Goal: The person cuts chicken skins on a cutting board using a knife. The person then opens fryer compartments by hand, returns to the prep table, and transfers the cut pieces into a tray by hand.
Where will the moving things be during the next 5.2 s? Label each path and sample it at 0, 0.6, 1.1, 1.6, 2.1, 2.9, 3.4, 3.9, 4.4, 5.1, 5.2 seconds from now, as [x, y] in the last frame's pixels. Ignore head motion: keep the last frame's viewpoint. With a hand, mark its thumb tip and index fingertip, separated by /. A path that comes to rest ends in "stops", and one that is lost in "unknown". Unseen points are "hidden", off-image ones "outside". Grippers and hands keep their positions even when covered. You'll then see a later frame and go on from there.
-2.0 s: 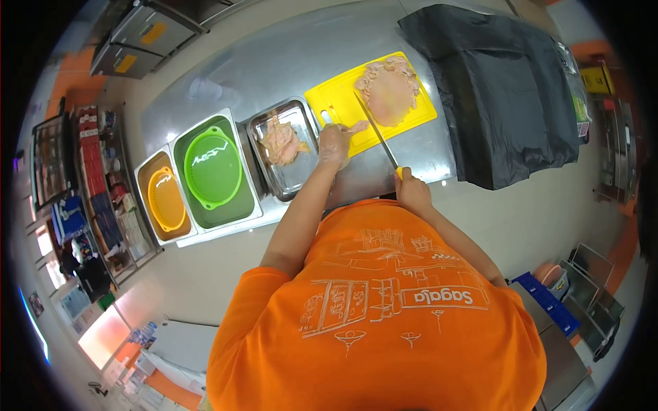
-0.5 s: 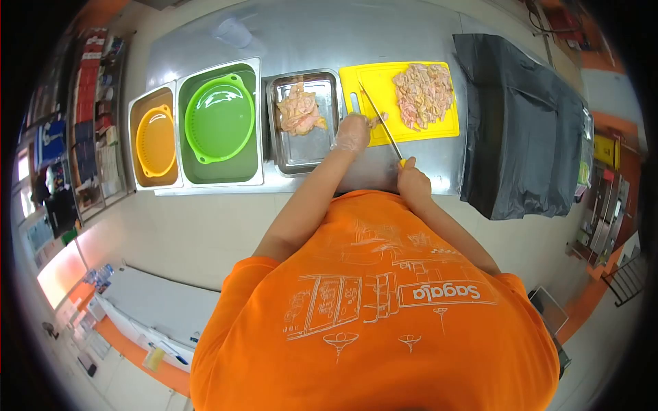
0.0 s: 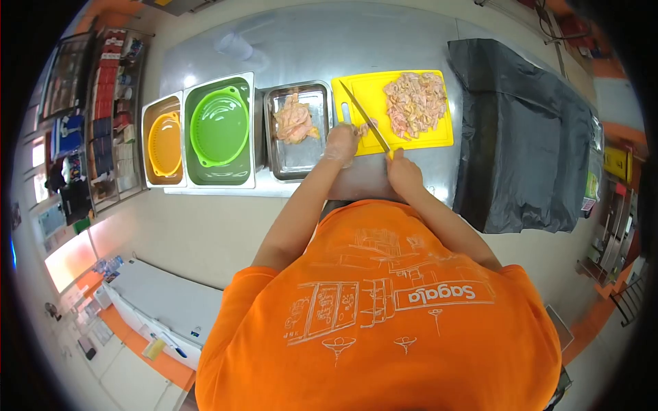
yellow-handled chef's knife: [371, 125] [396, 142] [408, 136] [411, 139] [399, 141] [396, 140] [396, 140] [428, 136] [433, 141] [403, 145] [398, 146]
long strip of chicken skin: hidden hidden hidden [284, 122] [267, 124] [294, 122] [285, 116] [378, 109] [377, 120] [365, 125] [364, 129]
left hand: [364, 130]/[354, 137] [380, 160]/[378, 137] [299, 131]/[296, 128] [283, 121]/[284, 126] [256, 120]/[262, 121] [295, 123]/[289, 120] [284, 113]/[286, 114] [366, 135]/[368, 131] [379, 116]/[380, 109] [366, 134]/[357, 124] [365, 137]/[356, 129]
right hand: [389, 159]/[399, 158] [411, 175]/[418, 173] [423, 168]/[429, 167] [426, 172]/[431, 171] [418, 172]/[423, 170] [414, 172]/[421, 170] [413, 173]/[419, 171] [437, 172]/[443, 172] [441, 178]/[445, 177] [419, 179]/[425, 179] [416, 181]/[423, 181]

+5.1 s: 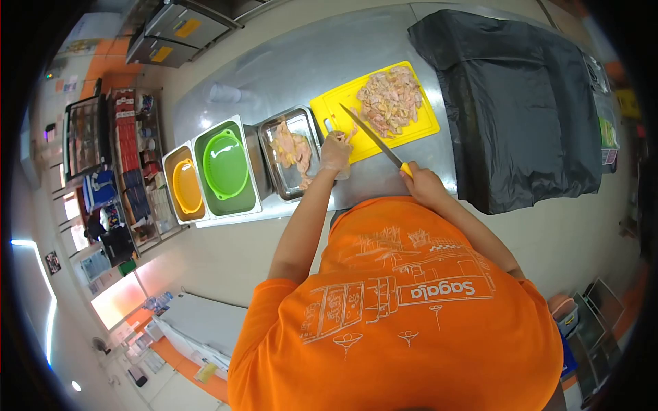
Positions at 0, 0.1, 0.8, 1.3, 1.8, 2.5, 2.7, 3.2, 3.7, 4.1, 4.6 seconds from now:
yellow-handled chef's knife: [380, 144] [377, 146] [356, 126] [394, 128] [378, 148] [365, 134] [354, 123] [383, 131] [353, 138] [359, 147] [359, 147]
long strip of chicken skin: [351, 135] [350, 138] [354, 144] [366, 126] [356, 139] [345, 150] [343, 147] [351, 126] hidden hidden hidden
left hand: [349, 143]/[341, 135] [348, 146]/[339, 140] [350, 150]/[348, 152] [369, 131]/[366, 124] [352, 146]/[348, 145] [344, 154]/[345, 145] [345, 151]/[342, 144] [346, 134]/[342, 124] [305, 253]/[303, 249] [319, 317]/[321, 315] [246, 274]/[246, 271]
right hand: [403, 173]/[411, 172] [401, 176]/[411, 174] [378, 151]/[389, 148] [412, 164]/[423, 165] [400, 178]/[411, 175] [390, 163]/[400, 157] [375, 145]/[386, 138] [403, 167]/[413, 166] [378, 177]/[381, 165] [384, 134]/[394, 129] [234, 280]/[239, 271]

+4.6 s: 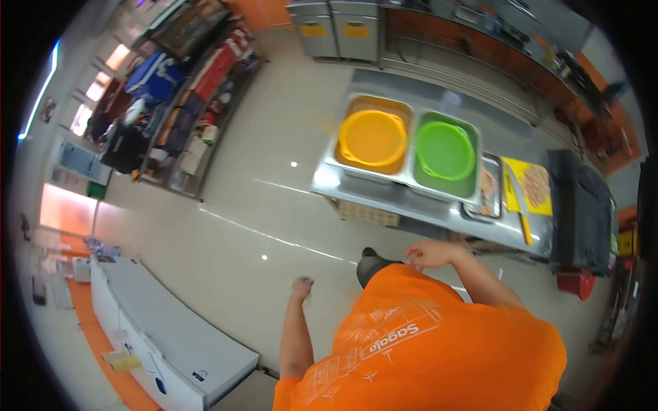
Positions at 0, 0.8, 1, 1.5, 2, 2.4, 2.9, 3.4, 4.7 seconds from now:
steel fryer door with yellow label: [356, 35] [356, 35] [356, 35] [356, 35] [356, 35] [356, 35] [355, 35] [341, 39] [345, 34]
steel fryer door with yellow label: [316, 34] [316, 34] [316, 34] [316, 34] [316, 34] [316, 34] [316, 34] [316, 34] [292, 45]
left hand: [311, 284]/[310, 280] [225, 207]/[229, 211] [208, 171]/[210, 174] [244, 65]/[246, 66] [245, 85]/[246, 88] [274, 47]/[274, 50] [275, 49]/[276, 51] [312, 18]/[315, 23] [276, 38]/[279, 37]
right hand: [410, 264]/[406, 259] [254, 135]/[262, 138] [283, 142]/[288, 145] [321, 102]/[322, 106] [356, 23]/[355, 29] [371, 16]/[371, 20] [370, 18]/[368, 23] [344, 29]/[342, 31] [350, 29]/[347, 30]

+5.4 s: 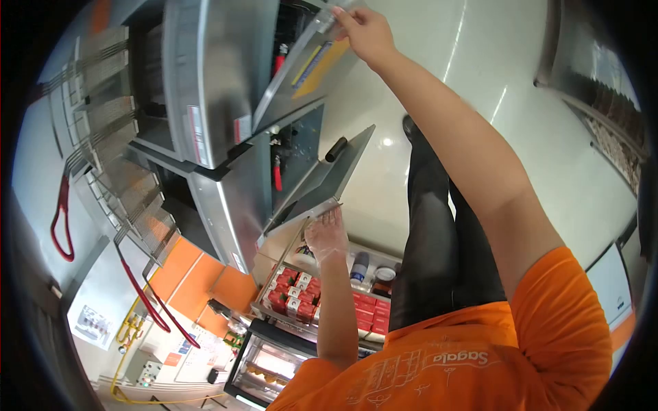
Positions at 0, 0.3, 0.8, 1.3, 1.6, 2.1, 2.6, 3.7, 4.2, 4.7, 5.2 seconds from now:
steel fryer door with yellow label: [311, 68] [302, 64] [299, 50] stops
steel fryer door with yellow label: [324, 185] [302, 167] [279, 181] [289, 164] stops
left hand: [311, 223]/[321, 204] [287, 195]/[293, 174] [264, 190]/[262, 165] [317, 165]/[316, 157] [413, 161]/[403, 153] [603, 274]/[599, 269] [617, 236]/[616, 228] unknown
right hand: [332, 13]/[340, 28] outside/[296, 7] [283, 2]/[285, 7] [536, 259]/[532, 261] [553, 292]/[548, 288] [557, 318]/[553, 314] [576, 318]/[572, 316] unknown

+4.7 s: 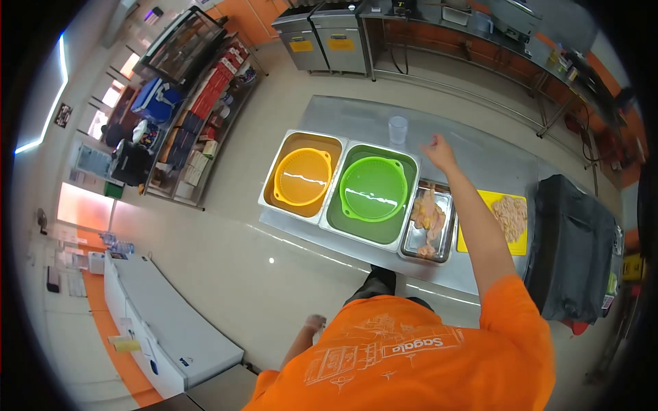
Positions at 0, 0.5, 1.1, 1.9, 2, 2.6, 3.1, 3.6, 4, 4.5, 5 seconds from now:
clear plastic cup: [398, 130] [399, 126] [494, 170] [618, 295] [620, 297] [625, 308] [622, 309] [624, 304] hidden hidden [634, 257]
left hand: [323, 323]/[326, 321] [323, 295]/[324, 294] [348, 283]/[349, 281] [374, 292]/[375, 291] [372, 291]/[372, 290] [367, 278]/[368, 275] [363, 281]/[365, 278] [363, 281]/[367, 276] [365, 277]/[366, 275] [367, 275]/[368, 275] [358, 283]/[360, 281]
right hand: [419, 146]/[432, 134] [392, 132]/[403, 115] [493, 187]/[514, 138] unknown

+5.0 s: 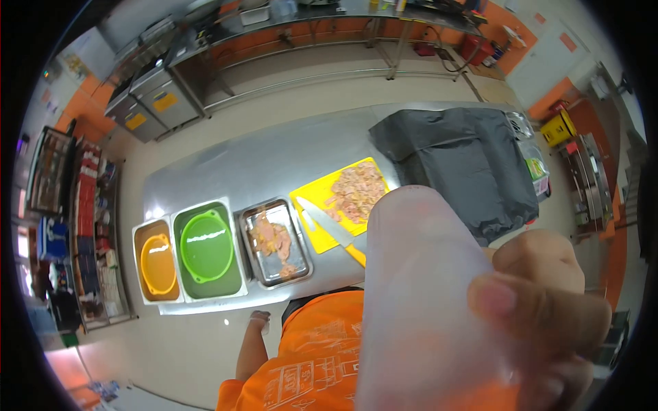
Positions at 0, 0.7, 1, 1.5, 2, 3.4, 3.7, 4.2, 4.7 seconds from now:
yellow-handled chef's knife: [334, 229] [334, 229] [334, 229] [334, 229] [334, 229] [361, 220] [348, 231] [358, 227] [366, 228]
clear plastic cup: [432, 300] [235, 167] [235, 176] [240, 182] stops
crumpled piece of chicken skin: [288, 270] [288, 270] [288, 270] [288, 270] [288, 270] [285, 269] [277, 265] [259, 259] [276, 260]
left hand: [268, 320]/[269, 316] [250, 348]/[251, 348] [235, 346]/[236, 346] [238, 329]/[241, 330] [256, 319]/[257, 318] [285, 270]/[281, 272] [275, 264]/[278, 265] [257, 255]/[260, 258] [316, 256]/[308, 248]
right hand: [399, 402]/[525, 349] [228, 178]/[242, 152] [230, 187]/[243, 163] [327, 162]/[331, 156] [312, 286]/[311, 288] [377, 243]/[383, 246] [365, 255]/[373, 256] [371, 251]/[378, 252] [383, 254]/[389, 254]

